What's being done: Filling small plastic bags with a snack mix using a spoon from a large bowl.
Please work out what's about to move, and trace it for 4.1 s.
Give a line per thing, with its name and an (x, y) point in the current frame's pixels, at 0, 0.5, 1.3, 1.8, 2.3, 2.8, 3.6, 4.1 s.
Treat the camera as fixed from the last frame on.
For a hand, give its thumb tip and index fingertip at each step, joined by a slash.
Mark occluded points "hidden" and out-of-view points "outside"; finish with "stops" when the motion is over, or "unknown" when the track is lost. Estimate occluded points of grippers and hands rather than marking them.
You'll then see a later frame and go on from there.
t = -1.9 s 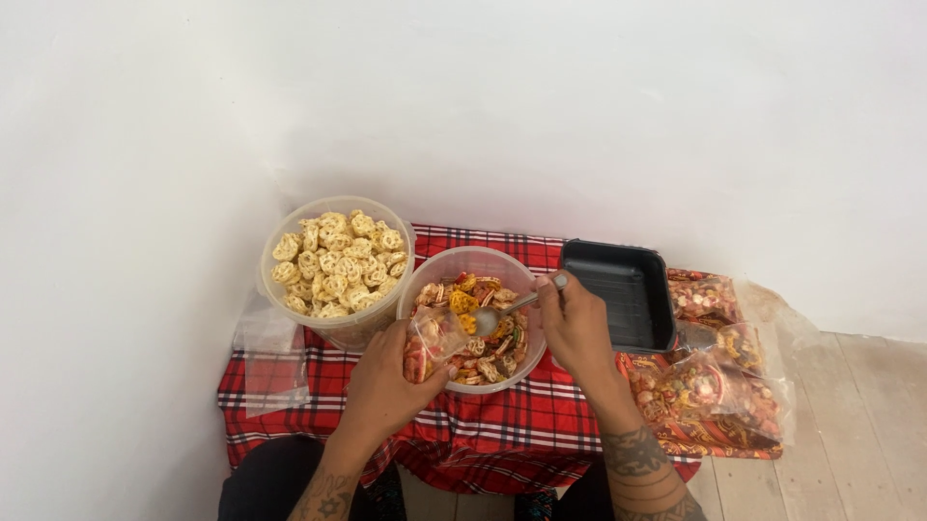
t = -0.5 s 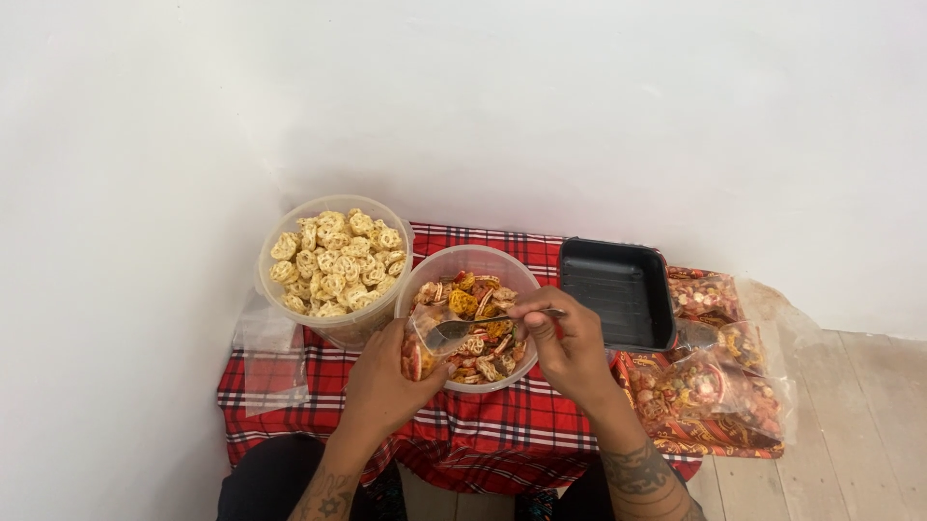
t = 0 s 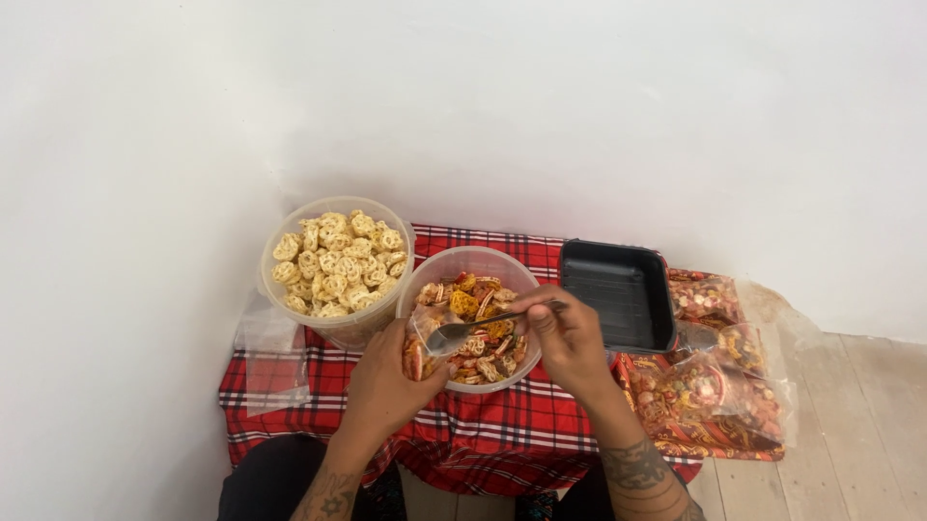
metal spoon: (485, 321) (494, 299) (495, 303) (499, 308) (517, 290) (491, 332) (509, 369) (509, 369)
clear zip bag of snack mix: (427, 344) (431, 344) (430, 346) (429, 345) (432, 343) (433, 343) (435, 349) (586, 289)
left hand: (449, 370)/(416, 329) (448, 369)/(419, 330) (449, 370)/(414, 324) (451, 371)/(418, 330) (451, 372)/(418, 330) (450, 371)/(416, 330) (453, 383)/(416, 336) (641, 334)/(597, 269)
right hand: (527, 309)/(513, 308) (543, 302)/(530, 297) (545, 297)/(530, 294) (550, 299)/(537, 297) (553, 288)/(547, 290) (499, 339)/(494, 332) (542, 373)/(521, 361) (617, 379)/(582, 297)

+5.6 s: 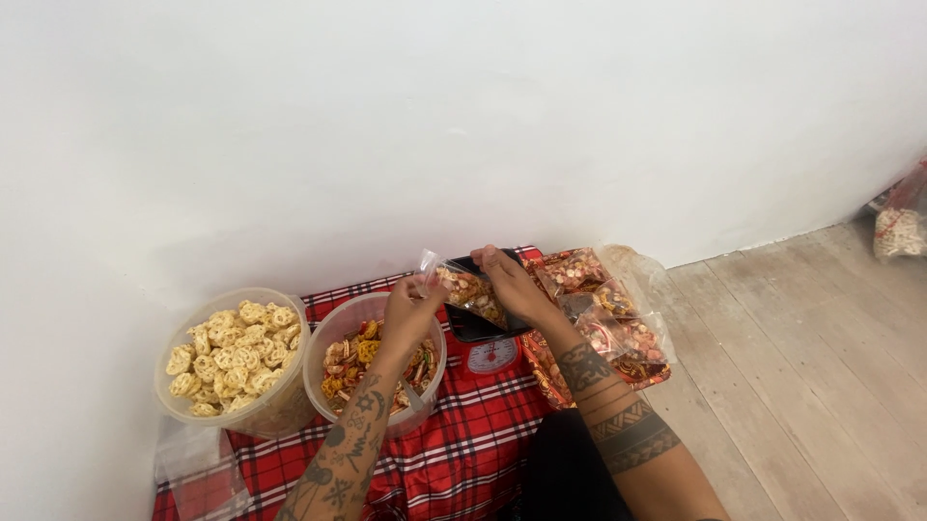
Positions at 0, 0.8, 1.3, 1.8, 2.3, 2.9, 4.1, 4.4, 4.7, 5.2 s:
metal spoon: (408, 391) (408, 391) (408, 391) (394, 386) (390, 346) (384, 336) (383, 345) (389, 341) (384, 331) (374, 332)
clear zip bag of snack mix: (466, 291) (411, 331) (322, 362) (298, 385) (294, 405) (304, 404) (292, 406) stops
left hand: (456, 287)/(429, 282) (385, 280)/(408, 283) (353, 370)/(339, 347) (311, 388)/(308, 363) (302, 408)/(296, 373) (310, 409)/(302, 376) (290, 402)/(288, 376) (293, 397)/(296, 377) (306, 403)/(305, 380) (307, 407)/(302, 383)
right hand: (492, 246)/(473, 257) (424, 269)/(412, 279) (365, 300)/(348, 302) (398, 389)/(382, 385) (384, 346)/(382, 333) (384, 327)/(366, 316) (371, 340)/(367, 328) (371, 338)/(379, 340) (379, 320)/(385, 320) (363, 318)/(361, 316)

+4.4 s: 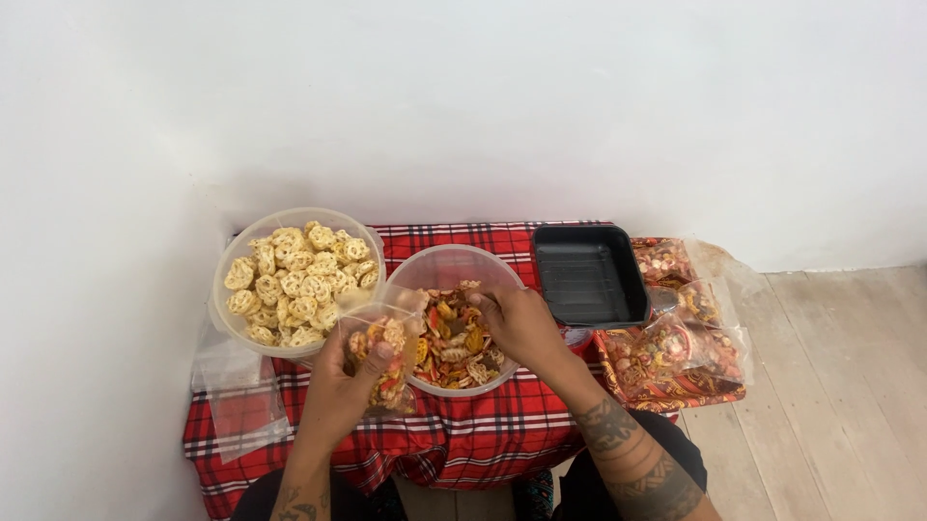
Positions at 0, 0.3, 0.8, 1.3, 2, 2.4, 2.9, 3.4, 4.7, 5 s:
metal spoon: (475, 302) (477, 291) (458, 288) (468, 287) (500, 259) (444, 301) (444, 305) (478, 255) (501, 282) (460, 291)
left hand: (390, 345)/(386, 321) (404, 356)/(395, 327) (403, 359)/(392, 330) (395, 347)/(377, 323) (430, 372)/(370, 308) (430, 372)/(365, 308) (430, 373)/(376, 313) (419, 364)/(368, 312) stops
right hand: (474, 299)/(476, 302) (493, 283)/(493, 284) (464, 274)/(458, 270) (484, 270)/(479, 275) (540, 232)/(526, 235) (471, 302)/(455, 297) (491, 297)/(476, 295) (520, 243)/(504, 247) (542, 257)/(526, 268) (514, 270)/(492, 274)

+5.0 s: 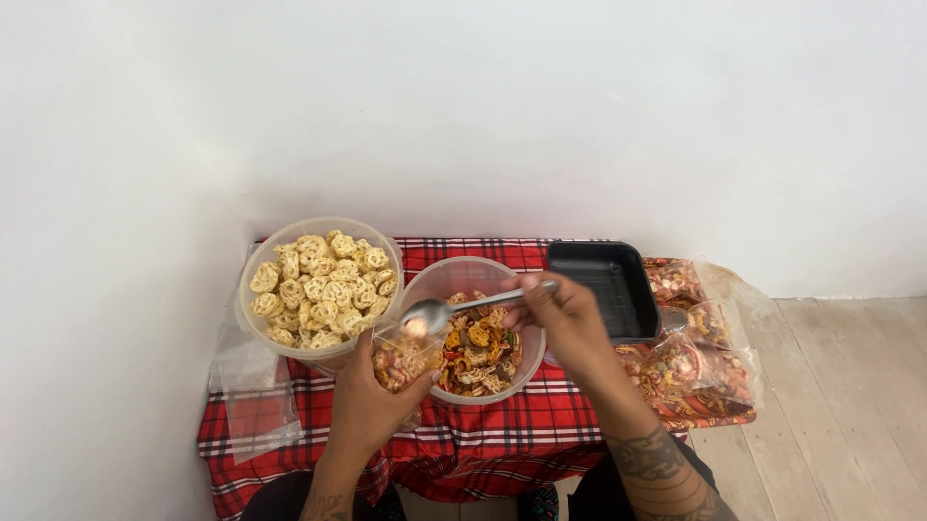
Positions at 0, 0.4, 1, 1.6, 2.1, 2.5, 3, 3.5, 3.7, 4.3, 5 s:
metal spoon: (475, 302) (454, 312) (497, 330) (476, 376) (483, 383) (490, 389) stops
clear zip bag of snack mix: (406, 362) (405, 361) (399, 358) (401, 365) (460, 347) (454, 364) (451, 379) (451, 386) stops
left hand: (433, 377)/(381, 328) (436, 378)/(383, 328) (430, 372)/(383, 331) (427, 371)/(395, 332) (467, 307)/(469, 295) (436, 319)/(445, 350) (447, 332)/(455, 336) (442, 335)/(453, 331) (443, 336)/(454, 332) (443, 337)/(448, 341) (421, 334)/(446, 334)
right hand: (528, 284)/(505, 288) (504, 307)/(489, 310) (514, 333)/(506, 314) (486, 431)/(473, 368) (480, 291)/(462, 307) (480, 308)/(463, 321) (471, 325)/(455, 317) (470, 331)/(455, 329) (469, 341)/(465, 344) (483, 340)/(480, 343) (477, 338)/(474, 344)

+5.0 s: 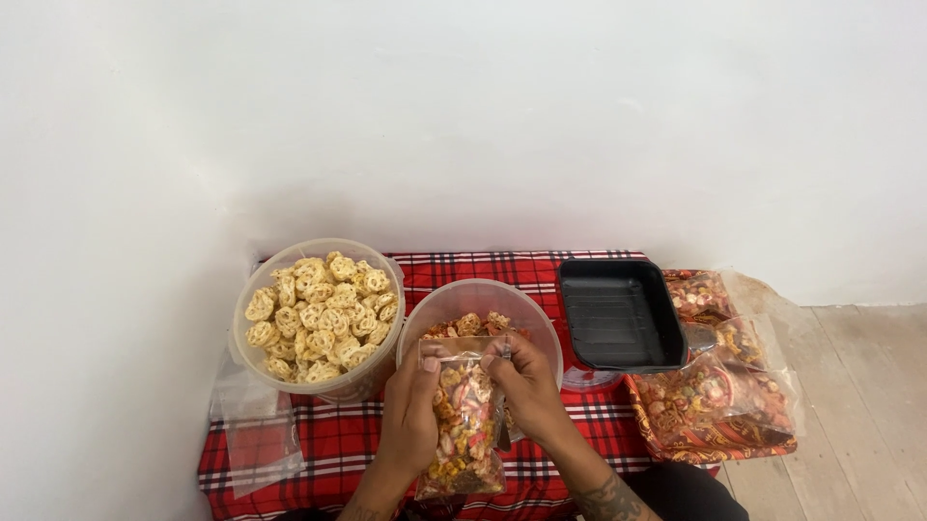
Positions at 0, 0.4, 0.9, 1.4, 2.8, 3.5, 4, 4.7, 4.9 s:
clear zip bag of snack mix: (462, 418) (462, 418) (457, 429) (460, 443) (465, 403) (510, 392) (784, 400) (718, 416) (722, 414)
left hand: (429, 361)/(456, 360) (433, 365)/(444, 367) (441, 378)/(439, 377) (457, 381)/(456, 382) (478, 394)/(467, 352) (495, 402)/(456, 340) (778, 463)/(779, 417) (705, 448)/(671, 385) (713, 446)/(682, 385)
right hand: (489, 361)/(487, 368) (486, 362)/(486, 370) (477, 371)/(481, 379) (472, 378)/(474, 382) (495, 348)/(486, 347) (564, 355)/(544, 348) (844, 400)/(819, 396) (764, 423)/(755, 424) (763, 418)/(756, 419)

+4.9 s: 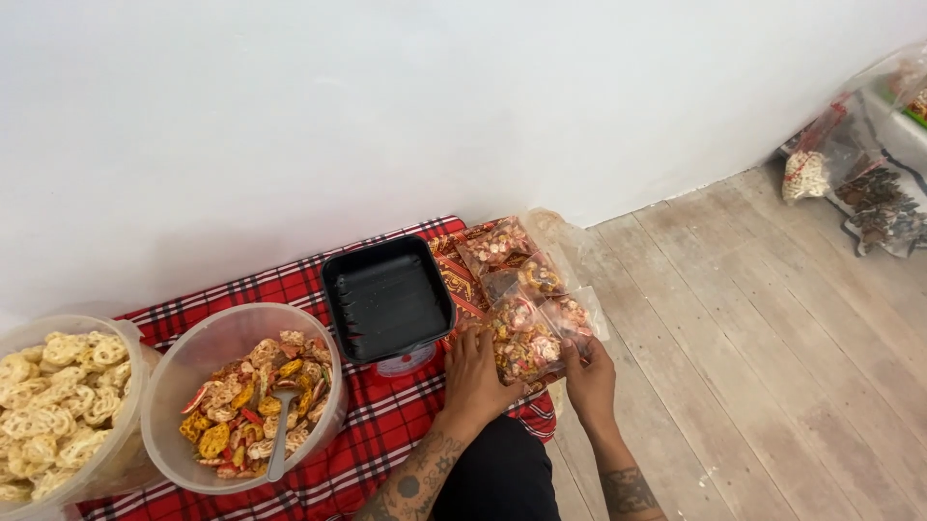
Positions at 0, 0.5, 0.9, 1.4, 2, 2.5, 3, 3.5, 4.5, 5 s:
clear zip bag of snack mix: (533, 352) (553, 349) (543, 344) (547, 340) (543, 338) (543, 336) (543, 325) (527, 325) (520, 309) (520, 309)
snack bag with round label: (510, 316) (510, 316) (510, 316) (510, 316) (500, 303) (493, 286) (485, 279) stops
left hand: (524, 386)/(492, 337) (528, 394)/(500, 350) (529, 391)/(488, 333) (520, 390)/(487, 341) (485, 339)/(475, 303) (485, 328)/(457, 296) (529, 381)/(510, 329) (502, 360)/(490, 316) (475, 415)/(489, 395) outside
right hand: (569, 343)/(568, 344) (601, 346)/(598, 348) (577, 341)/(575, 340) (531, 347)/(536, 347) (519, 353)/(527, 358) (512, 357)/(529, 346) (527, 350)/(527, 339) (531, 335)/(553, 318) (484, 353)/(482, 336) outside

